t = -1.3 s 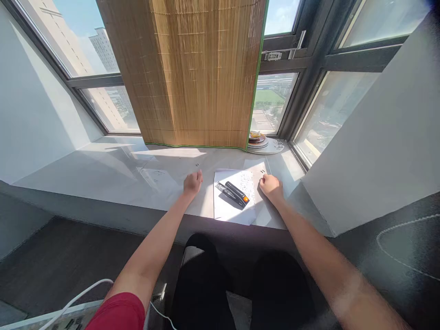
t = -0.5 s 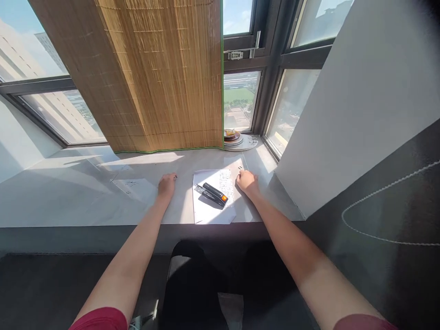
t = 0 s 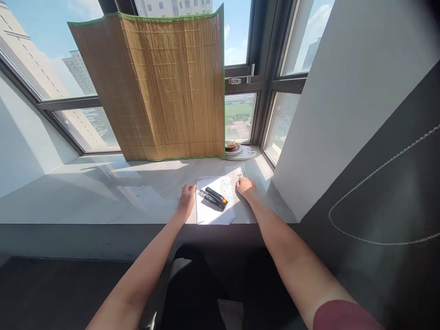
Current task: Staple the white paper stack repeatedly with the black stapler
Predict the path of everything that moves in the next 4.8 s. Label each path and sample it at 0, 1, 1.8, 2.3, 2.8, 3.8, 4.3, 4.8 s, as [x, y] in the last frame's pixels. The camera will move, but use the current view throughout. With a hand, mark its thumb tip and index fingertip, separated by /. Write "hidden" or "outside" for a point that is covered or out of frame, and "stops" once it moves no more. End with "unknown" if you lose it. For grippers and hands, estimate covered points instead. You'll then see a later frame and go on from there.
left hand: [190, 195]/[198, 188] [204, 193]/[208, 192] [205, 193]/[210, 189] [207, 195]/[211, 194] [210, 196]/[211, 197] [211, 197]/[212, 197] unknown
right hand: [239, 183]/[238, 186] [221, 201]/[224, 200] [222, 199]/[227, 200] [224, 197]/[223, 195] stops

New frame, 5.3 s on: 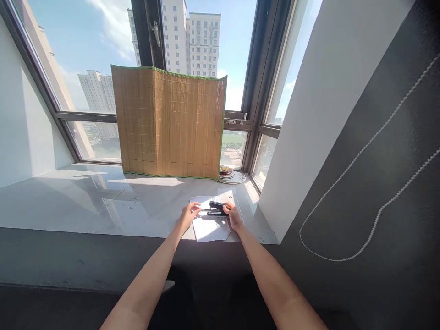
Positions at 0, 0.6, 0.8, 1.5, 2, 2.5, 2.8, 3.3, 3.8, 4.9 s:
black stapler: [218, 208] [214, 215] [223, 215] [233, 217] [239, 224] [237, 231] [235, 229] stops
left hand: [202, 211]/[201, 208] [207, 221]/[205, 215] [207, 220]/[205, 218] [210, 222]/[210, 219] [209, 220]/[210, 219] [227, 241]/[233, 234] [223, 244]/[229, 241] [223, 247]/[229, 239] [222, 253]/[231, 236] [220, 235]/[226, 226]
right hand: [221, 208]/[220, 208] [216, 215]/[214, 212] [227, 213]/[224, 211] [233, 218]/[230, 211] [239, 227]/[233, 220] [228, 212]/[234, 224] [231, 211]/[233, 224] [228, 212]/[231, 222] [231, 211]/[231, 221] [229, 215]/[231, 224]

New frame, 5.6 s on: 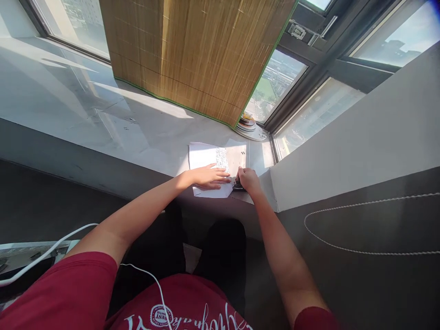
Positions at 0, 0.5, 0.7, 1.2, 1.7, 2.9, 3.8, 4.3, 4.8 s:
black stapler: [235, 185] [235, 186] [243, 186] [237, 182] [241, 178] [242, 176] [243, 174] stops
left hand: [221, 188]/[231, 184] [220, 188]/[229, 183] [220, 188]/[229, 183] [220, 182]/[227, 181] [220, 182]/[225, 182] [223, 178]/[223, 181] [223, 181]/[228, 181] [221, 178]/[229, 181] [222, 178]/[225, 181]

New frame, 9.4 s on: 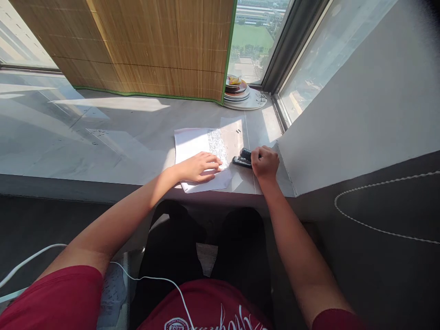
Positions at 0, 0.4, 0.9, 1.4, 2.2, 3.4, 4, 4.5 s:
left hand: [215, 176]/[220, 174] [215, 175]/[220, 174] [215, 175]/[226, 171] [215, 177]/[227, 172] [215, 176]/[226, 172] [215, 174]/[228, 171] [211, 172]/[219, 175] [214, 172]/[224, 165]

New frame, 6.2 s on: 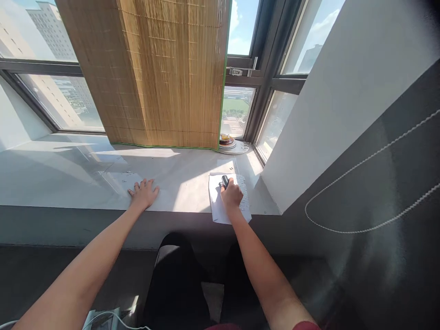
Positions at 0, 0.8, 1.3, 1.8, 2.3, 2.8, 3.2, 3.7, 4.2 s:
black stapler: [225, 182] [212, 183] [212, 183] [212, 183] [212, 183] [212, 183] [212, 183] [210, 180] [210, 185]
white paper stack: [228, 199] [228, 197] [210, 191] [176, 193] [197, 192] [214, 192] stops
left hand: [157, 187]/[152, 181] [156, 186]/[152, 181] [157, 187]/[153, 182] [151, 188]/[152, 183] [152, 188]/[152, 182] [152, 190]/[152, 183] [202, 193]/[203, 184] [202, 194]/[201, 181] [202, 194]/[199, 180]
right hand: [224, 187]/[227, 183] [229, 178]/[229, 170] [211, 174]/[210, 167] [173, 172]/[178, 165] [195, 174]/[200, 167] [212, 175]/[215, 168] [213, 175]/[214, 168] [209, 186]/[211, 181] [217, 187]/[217, 180]

